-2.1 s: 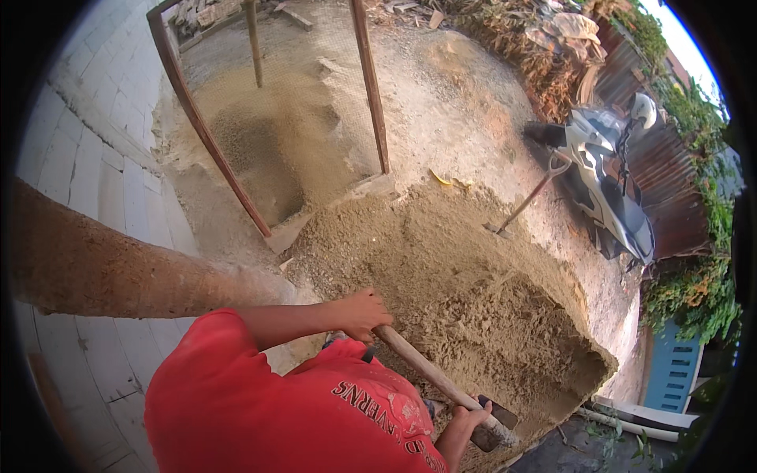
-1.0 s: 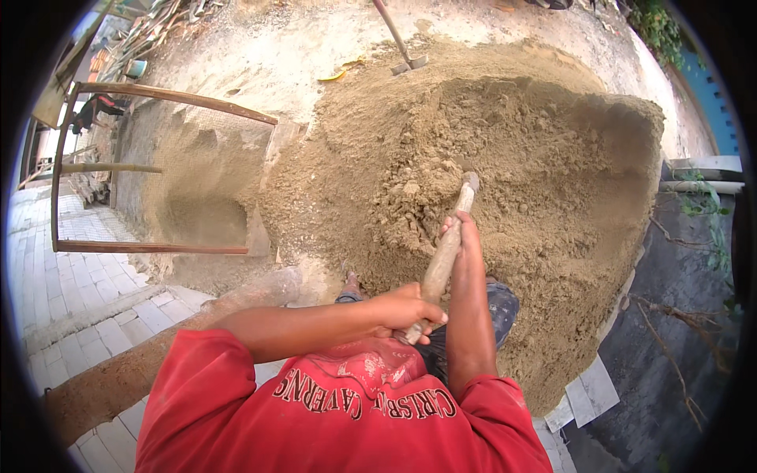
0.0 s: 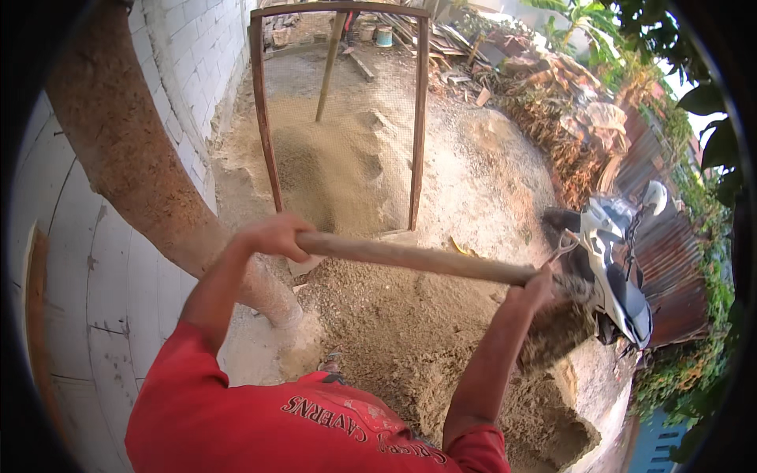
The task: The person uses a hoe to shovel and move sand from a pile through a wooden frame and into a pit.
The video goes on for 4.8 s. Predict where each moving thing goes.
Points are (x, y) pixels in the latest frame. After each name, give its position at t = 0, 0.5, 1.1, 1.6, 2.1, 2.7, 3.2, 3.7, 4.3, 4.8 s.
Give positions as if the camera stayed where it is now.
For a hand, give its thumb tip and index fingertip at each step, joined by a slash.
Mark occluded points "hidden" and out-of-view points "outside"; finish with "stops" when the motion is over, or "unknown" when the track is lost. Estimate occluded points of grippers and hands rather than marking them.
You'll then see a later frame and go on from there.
wooden-handled hoe: (455, 265) (423, 259) (419, 465) outside (541, 458) (475, 437) (482, 448) (513, 408) (371, 212) (435, 411)
left hand: (308, 264)/(309, 248) (285, 233)/(284, 220) (384, 383)/(388, 381) (475, 468)/(477, 463) (508, 458)/(509, 452) (457, 435)/(455, 421) (501, 471)/(493, 468) (496, 388)/(481, 400) (254, 262)/(266, 222) (393, 368)/(397, 364)
right hand: (555, 272)/(541, 275) (516, 267)/(505, 271) outside outside (544, 452)/(536, 451) (479, 437)/(473, 432) (486, 442)/(482, 438) (555, 422)/(548, 422) (455, 193)/(440, 194) (463, 430)/(457, 432)

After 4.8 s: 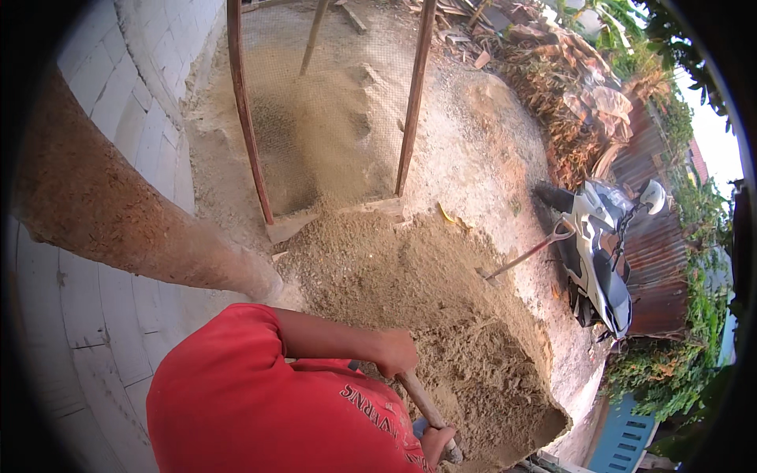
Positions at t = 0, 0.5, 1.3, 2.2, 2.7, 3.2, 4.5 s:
wooden-handled hoe: (426, 406) (455, 448) (510, 413) (447, 432) (491, 441) (423, 158) (453, 439)
left hand: (388, 371)/(392, 365) (411, 405)/(411, 390) (481, 428)/(477, 421) (455, 470)/(448, 471) (494, 456)/(480, 456) (178, 226)/(172, 196) (395, 421)/(393, 415)
right hand: (449, 418)/(443, 419) (462, 451)/(460, 453) (514, 406)/(506, 407) (459, 404)/(453, 402) (515, 439)/(510, 435) (525, 134)/(509, 136) (473, 444)/(470, 444)

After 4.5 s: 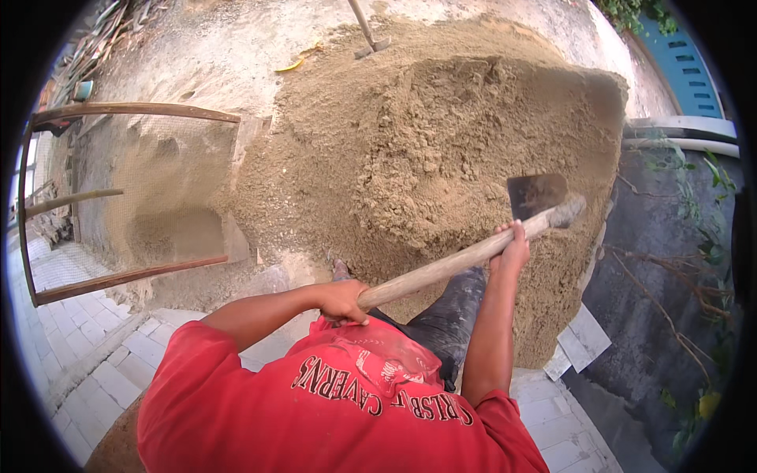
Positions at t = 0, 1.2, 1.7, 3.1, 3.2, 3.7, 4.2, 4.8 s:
wooden-handled hoe: (473, 255) (490, 249) (421, 237) (425, 294) (440, 293) (470, 238) (338, 258) (267, 215)
left hand: (366, 323)/(369, 311) (532, 309)/(522, 321) (314, 313)/(322, 326) (315, 313)/(317, 300) (324, 322)/(330, 310) (377, 308)/(375, 289) (265, 310)/(268, 295) (214, 284)/(207, 278)
right hand: (516, 223)/(515, 227) (475, 209)/(461, 215) (532, 166)/(521, 163) (497, 271)/(493, 273) (505, 268)/(501, 271) (505, 199)/(498, 209) (428, 192)/(417, 208) (323, 152)/(334, 155)

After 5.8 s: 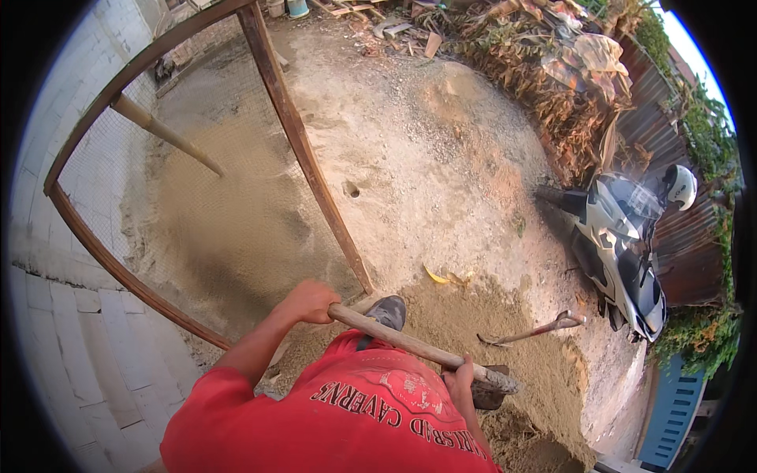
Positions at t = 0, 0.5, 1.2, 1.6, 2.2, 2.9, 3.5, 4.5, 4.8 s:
wooden-handled hoe: (426, 351) (487, 205) (492, 133) (433, 78) (353, 53) (284, 42) hidden (135, 152) (106, 193)
left hand: (332, 316)/(332, 308) (453, 160)/(454, 156) (372, 169)/(366, 178) (360, 120)/(358, 124) (336, 13)/(340, 15) (256, 19)/(256, 27) (198, 75)/(197, 79) (178, 140)/(181, 142) (125, 153)/(129, 162)
right hand: (467, 352)/(460, 353) (521, 239)/(514, 235) (484, 126)/(485, 129) (446, 85)/(450, 88) (362, 48)/(363, 49) (298, 34)/(299, 33) (235, 60)/(236, 61) (136, 149)/(136, 151) (109, 197)/(109, 200)

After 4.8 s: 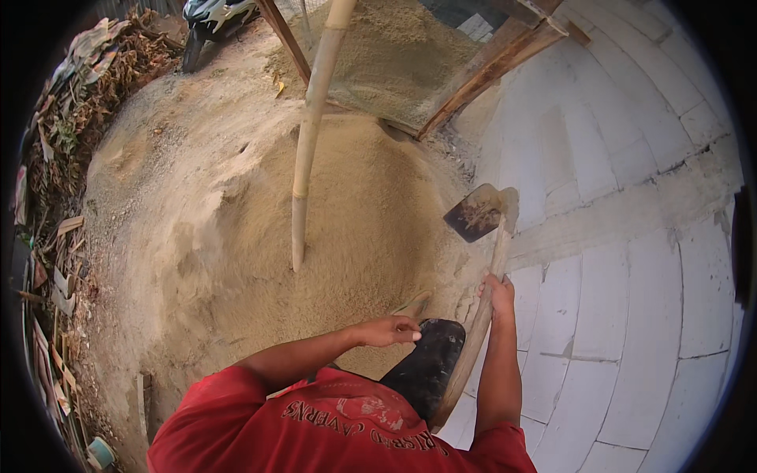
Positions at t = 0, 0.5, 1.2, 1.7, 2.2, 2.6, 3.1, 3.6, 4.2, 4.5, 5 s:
wooden-handled hoe: (488, 302) (431, 201) (367, 330) (358, 230) (332, 241) (331, 296) (355, 320) (337, 166) (336, 270) (332, 337) (429, 258)
left hand: (414, 332)/(415, 326) (398, 265)/(389, 261) (378, 408)/(365, 408) (388, 333)/(380, 336) (370, 287)/(368, 290) (363, 384)/(361, 385) (380, 418)/(371, 421) (377, 205)/(378, 208) (375, 342)/(374, 344) (360, 423)/(354, 424) (386, 343)/(379, 341)
right hand: (483, 275)/(484, 274) (439, 177)/(436, 181) (358, 317)/(361, 319) (351, 237)/(355, 229) (316, 219)/(328, 209) (324, 298)/(335, 294) (346, 336)/(350, 335) (328, 158)/(335, 152) (333, 285)/(346, 276) (323, 338)/(328, 339) (422, 248)/(425, 250)

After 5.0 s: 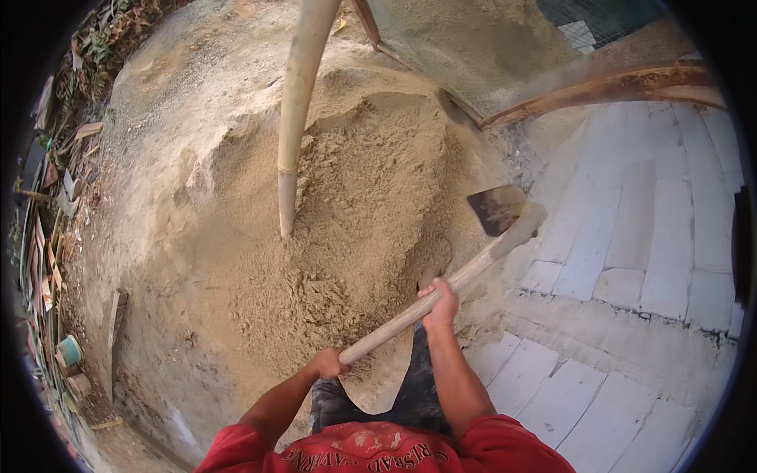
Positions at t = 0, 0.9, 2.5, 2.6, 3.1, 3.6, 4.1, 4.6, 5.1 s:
wooden-handled hoe: (440, 294) (304, 350) (358, 257) (351, 268) (296, 364) (357, 137) (337, 184) (321, 274) (305, 379)
left hand: (349, 371)/(345, 362) (262, 410)/(263, 400) (343, 333)/(340, 337) (335, 344)/(332, 347) (276, 458)/(270, 454) (380, 263)/(373, 265) (354, 240)/(352, 242) (298, 362)/(296, 352) (277, 466)/(272, 459)
right hand: (435, 283)/(439, 285) (320, 315)/(321, 319) (362, 223)/(380, 225) (358, 230)/(375, 232) (288, 343)/(291, 347) (344, 127)/(357, 115) (329, 166)/(345, 162) (322, 246)/(329, 247) (293, 364)/(296, 367)

